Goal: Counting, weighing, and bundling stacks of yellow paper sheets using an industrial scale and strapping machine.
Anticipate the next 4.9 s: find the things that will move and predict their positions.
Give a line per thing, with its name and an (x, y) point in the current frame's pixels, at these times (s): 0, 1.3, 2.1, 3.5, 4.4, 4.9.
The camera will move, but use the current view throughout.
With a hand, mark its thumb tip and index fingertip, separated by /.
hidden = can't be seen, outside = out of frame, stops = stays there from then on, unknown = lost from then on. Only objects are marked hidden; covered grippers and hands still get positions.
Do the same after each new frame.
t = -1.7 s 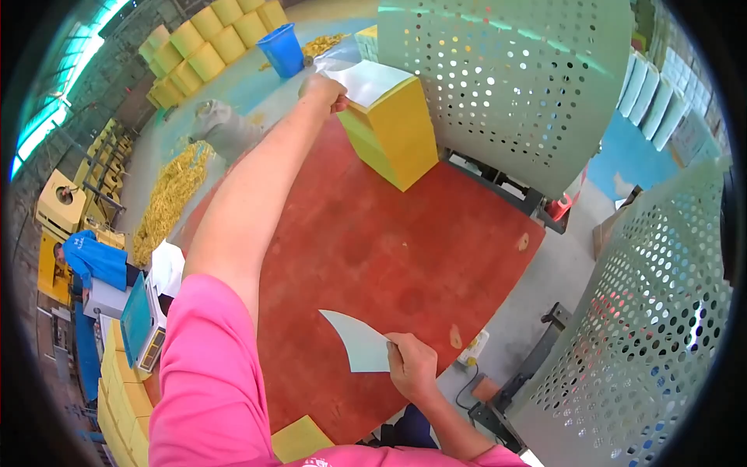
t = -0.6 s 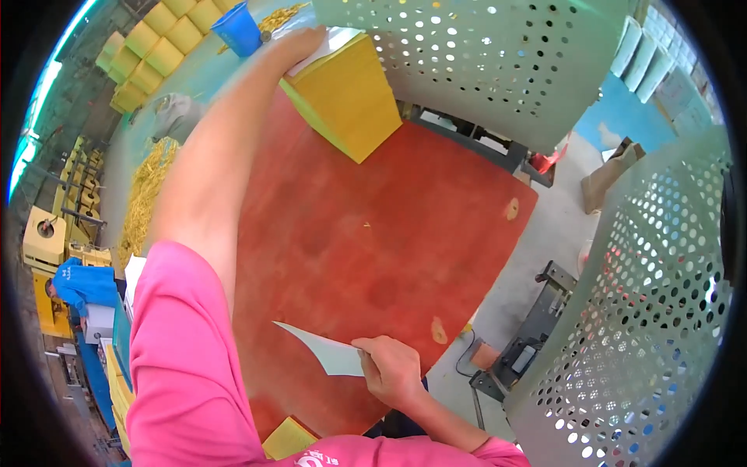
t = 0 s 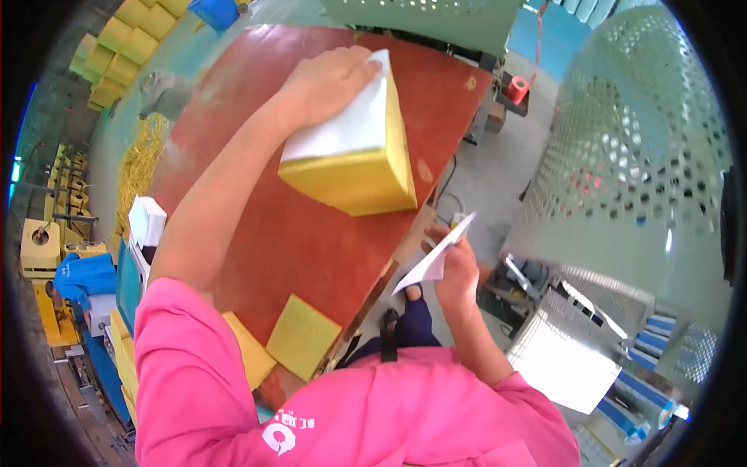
tall yellow paper stack with white cover: (350, 152) (546, 365) (559, 358) (569, 367) (592, 354) (613, 324)
single white paper sheet: (434, 256) (574, 396) (586, 370) hidden hidden hidden
left hand: (364, 58)/(358, 59) (532, 362)/(540, 336) (543, 342)/(544, 333) (549, 351)/(548, 341) (584, 342)/(585, 330) (618, 319)/(615, 303)
right hand: (444, 247)/(435, 228) (582, 399)/(581, 389) (587, 374)/(586, 363) (603, 379)/(600, 367) (620, 366)/(616, 353) (631, 341)/(628, 329)

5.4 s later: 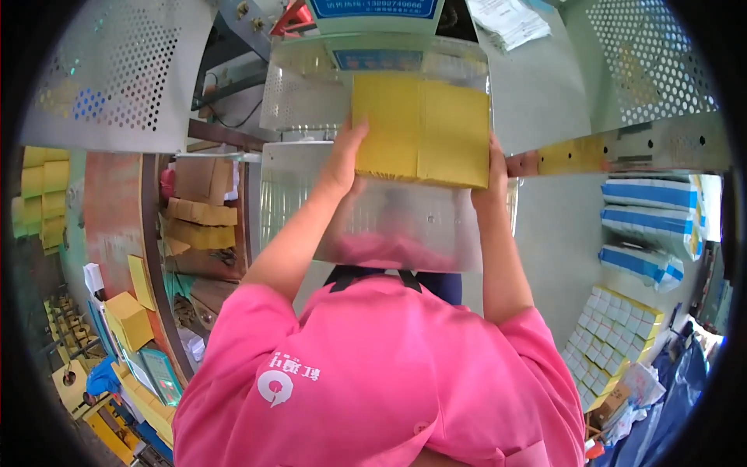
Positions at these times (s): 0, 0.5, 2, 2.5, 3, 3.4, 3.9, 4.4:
tall yellow paper stack with white cover: (420, 131) (424, 133) (396, 191) stops
left hand: (363, 122)/(368, 103) (374, 128)/(376, 112) (352, 216)/(336, 214) (415, 249)/(410, 197) (407, 247)/(404, 196) (407, 245)/(398, 193) (403, 246)/(413, 217) (410, 248)/(406, 221)
right hand: (491, 137)/(476, 123) (495, 141)/(479, 126) (470, 181)/(462, 173) (462, 250)/(480, 225) (455, 259)/(481, 234) (420, 243)/(440, 212) (425, 240)/(438, 211) (429, 240)/(439, 210)

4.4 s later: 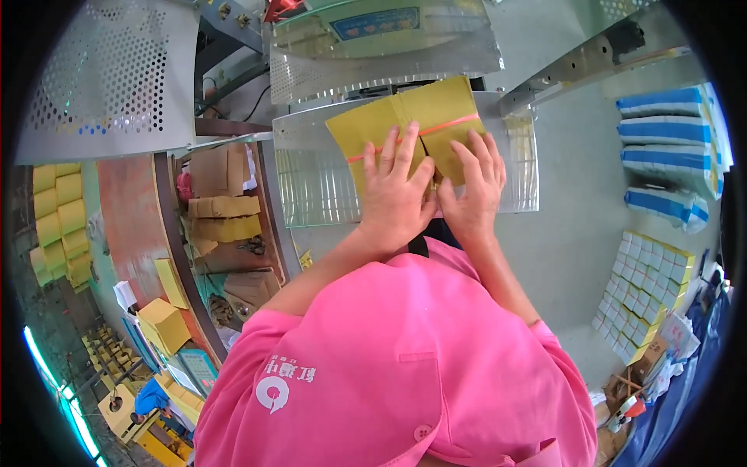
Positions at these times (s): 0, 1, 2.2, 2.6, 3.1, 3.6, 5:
tall yellow paper stack with white cover: (409, 138) (409, 138) (409, 138) (409, 138) (409, 138) (414, 142) (415, 183)
left hand: (435, 191)/(426, 163) (411, 167)/(418, 134) (398, 97)/(393, 89) (399, 96)/(394, 88) (405, 107)/(402, 87) (404, 93)/(394, 65) (349, 182)/(345, 158)
right hand: (453, 180)/(457, 146) (451, 181)/(457, 146) (473, 201)/(483, 174) (452, 198)/(466, 168) (442, 192)/(458, 158) (456, 189)/(465, 160) (495, 146)/(496, 111)

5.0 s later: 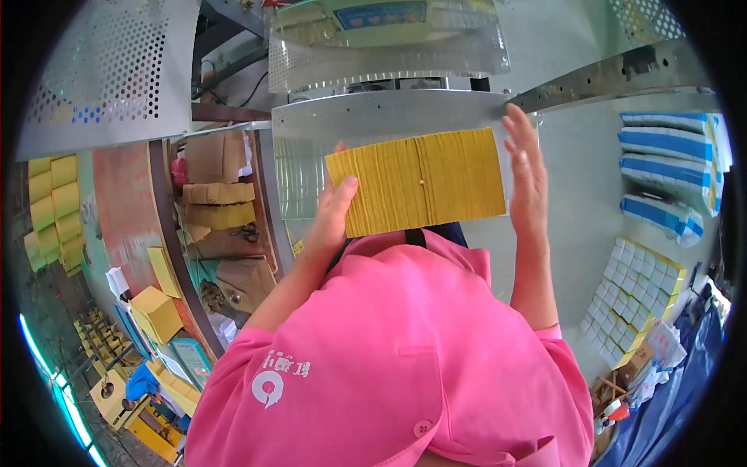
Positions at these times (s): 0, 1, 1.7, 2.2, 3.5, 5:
tall yellow paper stack with white cover: (417, 182) (378, 175) (571, 316) (617, 342) (641, 319) hidden
single white paper sheet: hidden (454, 163) (595, 317) (618, 356) hidden hidden
left hand: (350, 178)/(346, 152) (331, 216)/(336, 198) (561, 334)/(570, 290) (637, 346)/(628, 324) (646, 329)/(642, 323) (493, 373)/(495, 372)
right hand: (502, 152)/(506, 116) (464, 143)/(452, 129) (583, 325)/(580, 315) (612, 363)/(611, 353) (655, 314)/(649, 312) (532, 267)/(528, 269)

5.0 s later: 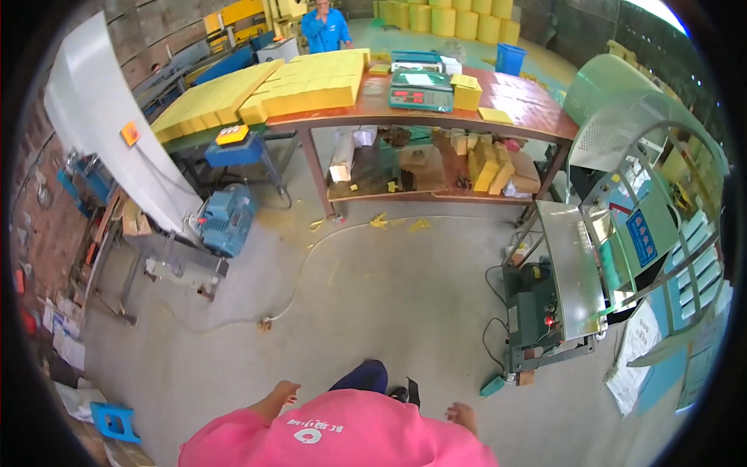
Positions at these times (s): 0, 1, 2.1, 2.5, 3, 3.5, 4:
left hand: (303, 384)/(299, 388) (535, 274)/(556, 268) (538, 281)/(556, 275) (485, 293)/(500, 274) (347, 245)/(342, 237) (342, 159)/(338, 153) (370, 92)/(373, 82)
right hand: (459, 403)/(452, 402) (532, 356)/(536, 359) (500, 363)/(496, 363) (475, 377)/(476, 378) (434, 286)/(436, 288) (377, 170)/(375, 172) (411, 90)/(413, 84)

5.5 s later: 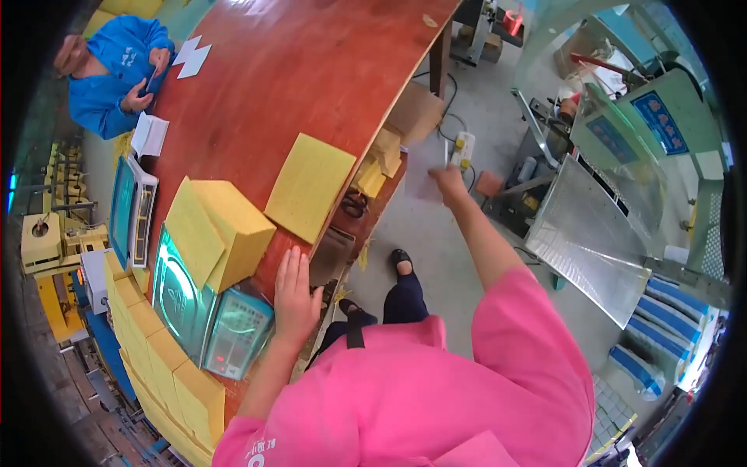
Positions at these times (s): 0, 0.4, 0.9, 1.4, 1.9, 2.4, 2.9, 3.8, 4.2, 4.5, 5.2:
thin stack of embossed yellow sheets: (309, 187) (309, 187) (309, 187) (309, 187) (323, 173) (325, 197) (272, 241) (196, 226) (199, 229) (202, 229) (193, 235)
left hand: (318, 291)/(305, 258) (309, 292)/(307, 266) (325, 286)/(314, 263) (216, 425)/(212, 419) (220, 410)/(217, 403) (234, 388)/(230, 378) (203, 276)/(186, 258) (207, 262)/(200, 248) (201, 259)/(194, 246) (199, 261)/(191, 248) (199, 263)/(198, 249)
right hand: (429, 173)/(431, 167) (398, 119)/(396, 112) (369, 258)/(369, 260) (336, 312)/(338, 311) (344, 184)/(356, 181) (373, 214)/(366, 200) (346, 250)/(331, 238) (217, 207)/(212, 192) (214, 203)/(211, 183) (222, 179)/(220, 167) (212, 215)/(232, 209)

